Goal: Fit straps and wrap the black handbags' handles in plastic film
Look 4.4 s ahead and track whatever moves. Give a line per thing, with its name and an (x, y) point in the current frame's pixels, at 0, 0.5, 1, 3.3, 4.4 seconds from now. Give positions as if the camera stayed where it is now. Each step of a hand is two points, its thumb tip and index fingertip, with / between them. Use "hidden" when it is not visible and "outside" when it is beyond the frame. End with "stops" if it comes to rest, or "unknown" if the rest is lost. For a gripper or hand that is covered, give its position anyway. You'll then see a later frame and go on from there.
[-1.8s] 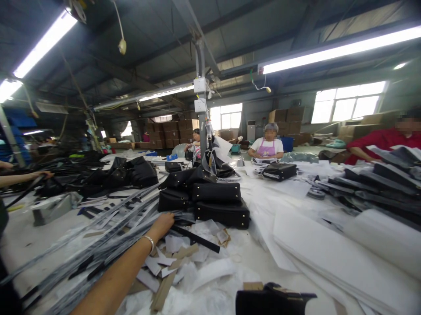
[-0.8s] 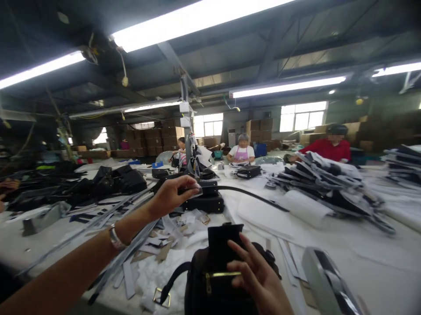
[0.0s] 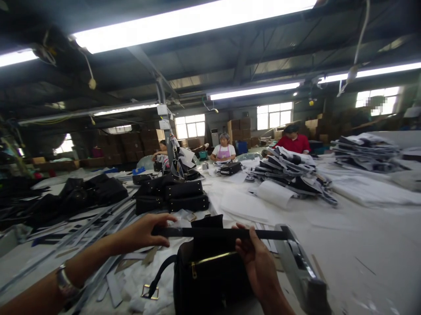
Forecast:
black strap in plastic sleeve: (191, 232) (201, 248) (217, 289) outside outside
right hand: (249, 225)/(240, 224) (256, 240)/(249, 237) (254, 276)/(245, 277) outside outside

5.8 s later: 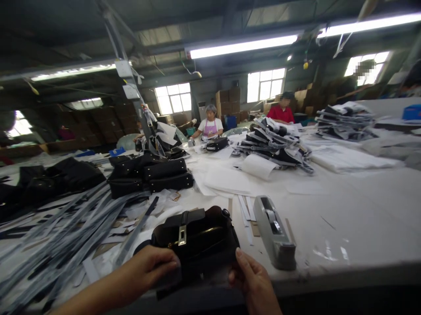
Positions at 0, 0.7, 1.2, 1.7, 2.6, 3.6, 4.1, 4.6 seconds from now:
black handbag with gold clasp: (196, 245) (202, 239) (213, 232) (211, 241) (197, 255) (202, 254) (205, 262) (204, 265)
black strap in plastic sleeve: (191, 270) (212, 220) (215, 213) (217, 219) (212, 231) (212, 231) (218, 238) (221, 244)
left hand: (180, 263)/(174, 282) (213, 225)/(215, 215) (216, 208)/(212, 218) (220, 213)/(212, 223) (217, 226)/(209, 233) (214, 227)/(213, 227) (225, 258)/(223, 238) (220, 245)/(218, 239)
right hand: (236, 251)/(228, 263) (226, 214)/(216, 226) (228, 209)/(222, 200) (225, 221)/(222, 214) (215, 238)/(215, 227) (218, 235)/(220, 226) (222, 239)/(224, 241) (243, 240)/(241, 246)

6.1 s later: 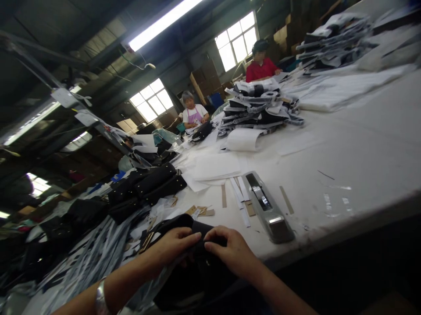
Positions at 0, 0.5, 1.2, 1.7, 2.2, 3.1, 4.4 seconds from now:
black handbag with gold clasp: (191, 273) (195, 267) (194, 271) (193, 265) (193, 263) (192, 263) (185, 261)
black strap in plastic sleeve: (187, 252) (189, 249) (199, 245) (201, 244) (200, 243) (200, 244) (191, 247)
left hand: (204, 233)/(196, 245) (202, 229)/(194, 244) (202, 245)/(204, 239) (201, 245)/(203, 241) (201, 245)/(200, 241) (200, 246)/(199, 236) (189, 234)/(196, 226)
right hand: (206, 243)/(204, 241) (210, 240)/(205, 237) (209, 245)/(209, 237) (211, 244)/(216, 240) (209, 244)/(213, 242) (209, 244)/(216, 245) (210, 239)/(209, 236)

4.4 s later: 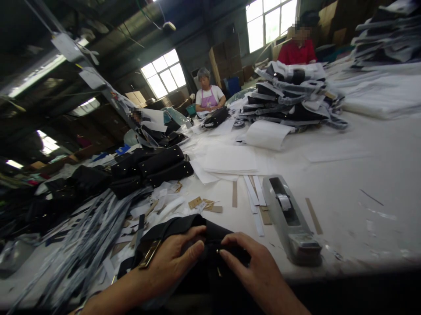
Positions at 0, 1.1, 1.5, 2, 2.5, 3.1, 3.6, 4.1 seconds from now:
black handbag with gold clasp: (194, 273) outside outside outside outside outside outside outside
black strap in plastic sleeve: (201, 255) (110, 258) hidden outside outside hidden hidden hidden
left hand: (202, 241)/(207, 228) outside/(48, 310) unknown
right hand: (225, 249)/(223, 246) (198, 219)/(186, 204) unknown

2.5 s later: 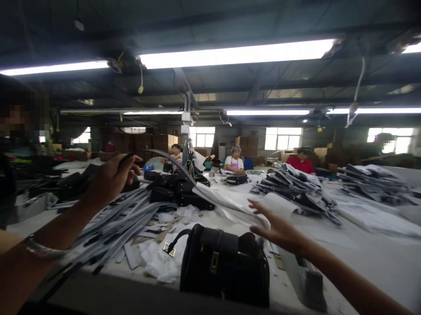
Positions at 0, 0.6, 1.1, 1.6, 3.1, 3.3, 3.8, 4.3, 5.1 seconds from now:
black handbag with gold clasp: (225, 267) (225, 267) (225, 267) (222, 271) (224, 270) (224, 273) (230, 275) (233, 274) (234, 278)
black strap in plastic sleeve: (207, 192) (212, 176) (235, 183) (258, 191) (247, 228) (250, 227) (245, 208) (255, 225) (250, 225)
left hand: (138, 159)/(143, 161) (161, 149)/(165, 150) (173, 251)/(174, 241) (179, 216)/(178, 207) (213, 221)/(216, 213) (216, 222)/(217, 218) (235, 224)/(235, 217) (234, 234)/(234, 222) (236, 235)/(236, 224)
right hand: (252, 222)/(248, 202) (214, 177)/(210, 188) unknown

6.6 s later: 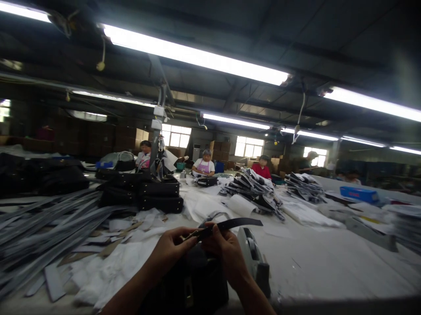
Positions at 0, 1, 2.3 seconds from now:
black handbag with gold clasp: (191, 284) (189, 295) (177, 288)
black strap in plastic sleeve: (214, 226) (202, 228) (194, 212)
left hand: (199, 237)/(199, 231) (195, 236)/(197, 231) (184, 236)/(189, 228)
right hand: (214, 224)/(205, 225) (199, 231)/(189, 226) (210, 162)/(203, 157)

